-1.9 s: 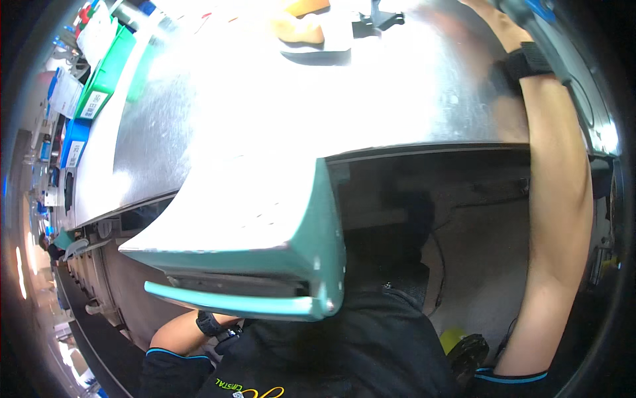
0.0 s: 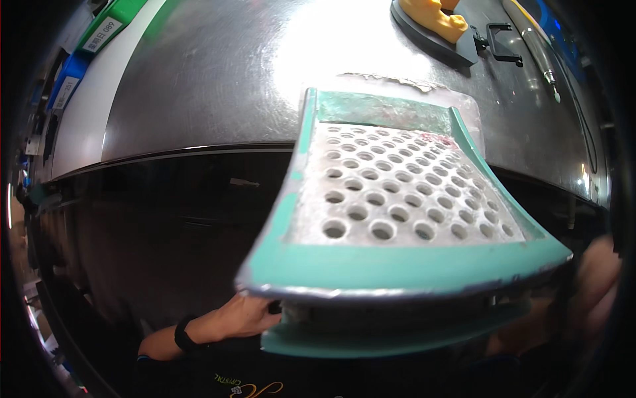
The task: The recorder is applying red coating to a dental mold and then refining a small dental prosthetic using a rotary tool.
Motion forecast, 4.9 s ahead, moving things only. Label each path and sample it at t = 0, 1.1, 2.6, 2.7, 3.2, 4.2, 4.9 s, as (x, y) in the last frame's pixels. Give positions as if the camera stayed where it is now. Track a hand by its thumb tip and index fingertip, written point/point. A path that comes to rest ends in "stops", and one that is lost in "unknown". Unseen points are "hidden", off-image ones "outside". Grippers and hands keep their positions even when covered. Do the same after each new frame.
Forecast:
left hand: (290, 317)/(299, 293) (313, 298)/(321, 280) (302, 281)/(313, 266) (292, 279)/(306, 266) (305, 294)/(310, 271) (295, 284)/(301, 260) (261, 281)/(278, 261)

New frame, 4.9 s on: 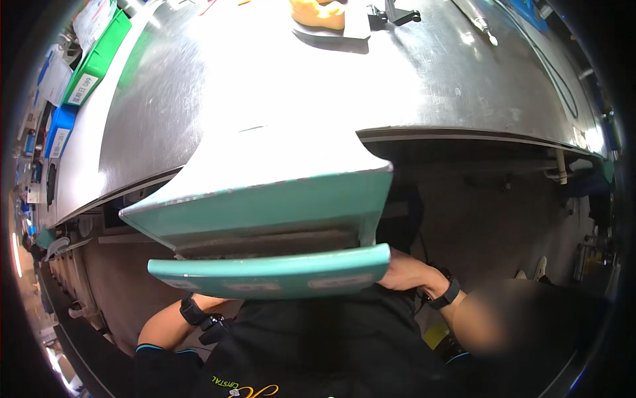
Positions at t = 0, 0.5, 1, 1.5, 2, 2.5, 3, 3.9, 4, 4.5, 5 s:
left hand: (272, 289)/(286, 269) (292, 298)/(297, 272) (273, 288)/(285, 277) (283, 271)/(298, 265) (326, 265)/(339, 254) (320, 264)/(331, 252) (327, 264)/(349, 253) (371, 1)/outside (370, 10)/(374, 6) (357, 9)/(353, 5) (296, 16)/outside
right hand: (355, 274)/(362, 275) (346, 272)/(339, 261) (398, 230)/(384, 234) (373, 275)/(369, 264) (419, 276)/(421, 250) (413, 259)/(414, 247) (439, 268)/(430, 247) outside outside (464, 6)/outside (421, 26)/outside

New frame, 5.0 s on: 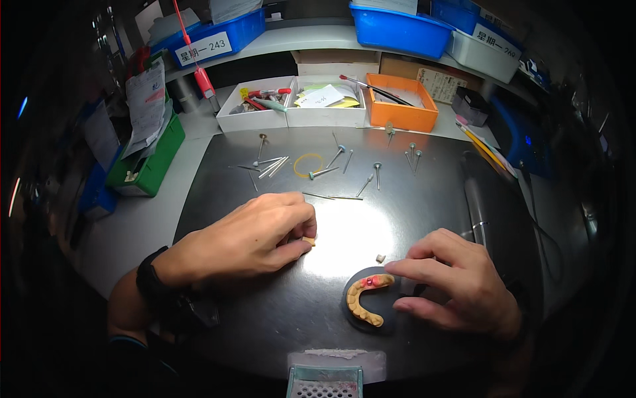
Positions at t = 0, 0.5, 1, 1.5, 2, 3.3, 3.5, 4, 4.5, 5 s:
yellow dental model on black articulator base: (370, 298) (370, 298) (368, 317) (364, 312) (357, 312) (342, 322) (351, 324) (356, 321) (344, 335) (354, 329)
small white dental crown: (381, 258) (381, 258) (390, 270) (384, 286) (382, 280) (353, 281) hidden hidden hidden hidden
left hand: (307, 249)/(315, 229) (360, 346)/(371, 267) (359, 345)/(367, 279) (356, 340)/(359, 276) (351, 345)/(359, 275) (345, 288)/(363, 269) (346, 299)/(361, 287) (354, 294)/(363, 282) (341, 309)/(352, 277) (354, 355)/(350, 313)
right hand: (398, 303)/(396, 268) (408, 268)/(403, 255) (394, 273)/(389, 263) (389, 289)/(381, 279) (390, 279)/(381, 271) (374, 302)/(378, 273) (381, 339)/(389, 298) (381, 320)/(390, 295) (481, 216)/(486, 194) (383, 329)/(383, 303)

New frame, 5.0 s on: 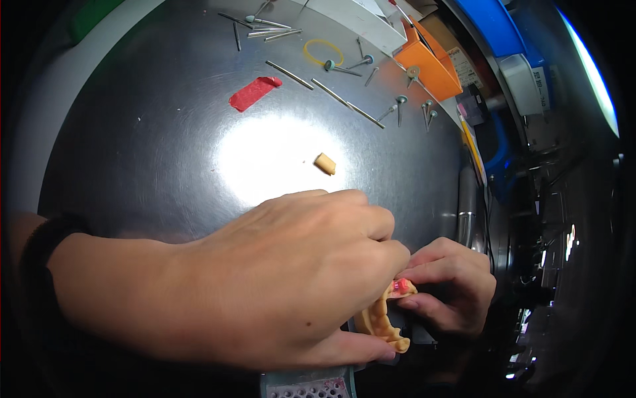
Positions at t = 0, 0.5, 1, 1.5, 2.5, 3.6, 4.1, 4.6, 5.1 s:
yellow dental model on black articulator base: (388, 312) (393, 315) (376, 320) stops
small white dental crown: hidden hidden hidden (360, 261) hidden (425, 288) (419, 290) (418, 289) (413, 288)
rotary handpiece with green grinding tip: (467, 204) (467, 204) (467, 204) (460, 211) (496, 312) (506, 339) (505, 339) (502, 336) (500, 335)
left hand: (362, 340)/(367, 286) (365, 347)/(368, 287) (341, 350)/(365, 286) (351, 324)/(380, 268) (354, 245)/(356, 233) (416, 287)/(425, 276) (408, 288)/(418, 277) (408, 284)/(417, 277) (406, 287)/(411, 277)
right hand: (386, 305)/(398, 275) (392, 309)/(402, 280) (401, 309)/(409, 281) (451, 217)/(466, 180) (447, 362)/(473, 287) (480, 366)/(485, 316) (482, 359)/(477, 314) (479, 354)/(472, 313) (475, 355)/(472, 314)

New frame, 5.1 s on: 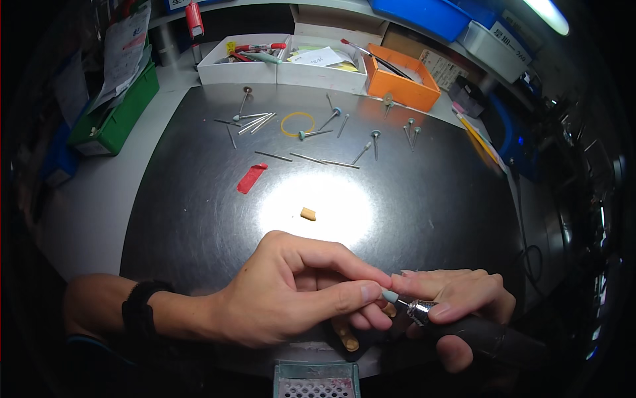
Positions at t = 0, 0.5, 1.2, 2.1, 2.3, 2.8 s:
rotary handpiece with green grinding tip: (473, 330) (476, 326) (477, 308) (476, 322) (467, 330) (465, 335)
left hand: (370, 292)/(388, 285) (369, 291)/(387, 284) (366, 292)/(388, 284) (367, 279)/(394, 279) (367, 283)/(391, 283) (367, 286)/(390, 287)
right hand: (443, 352)/(442, 312) (451, 345)/(444, 304) (462, 339)/(459, 287) (459, 351)/(464, 291) (449, 358)/(452, 306) (431, 363)/(444, 315)

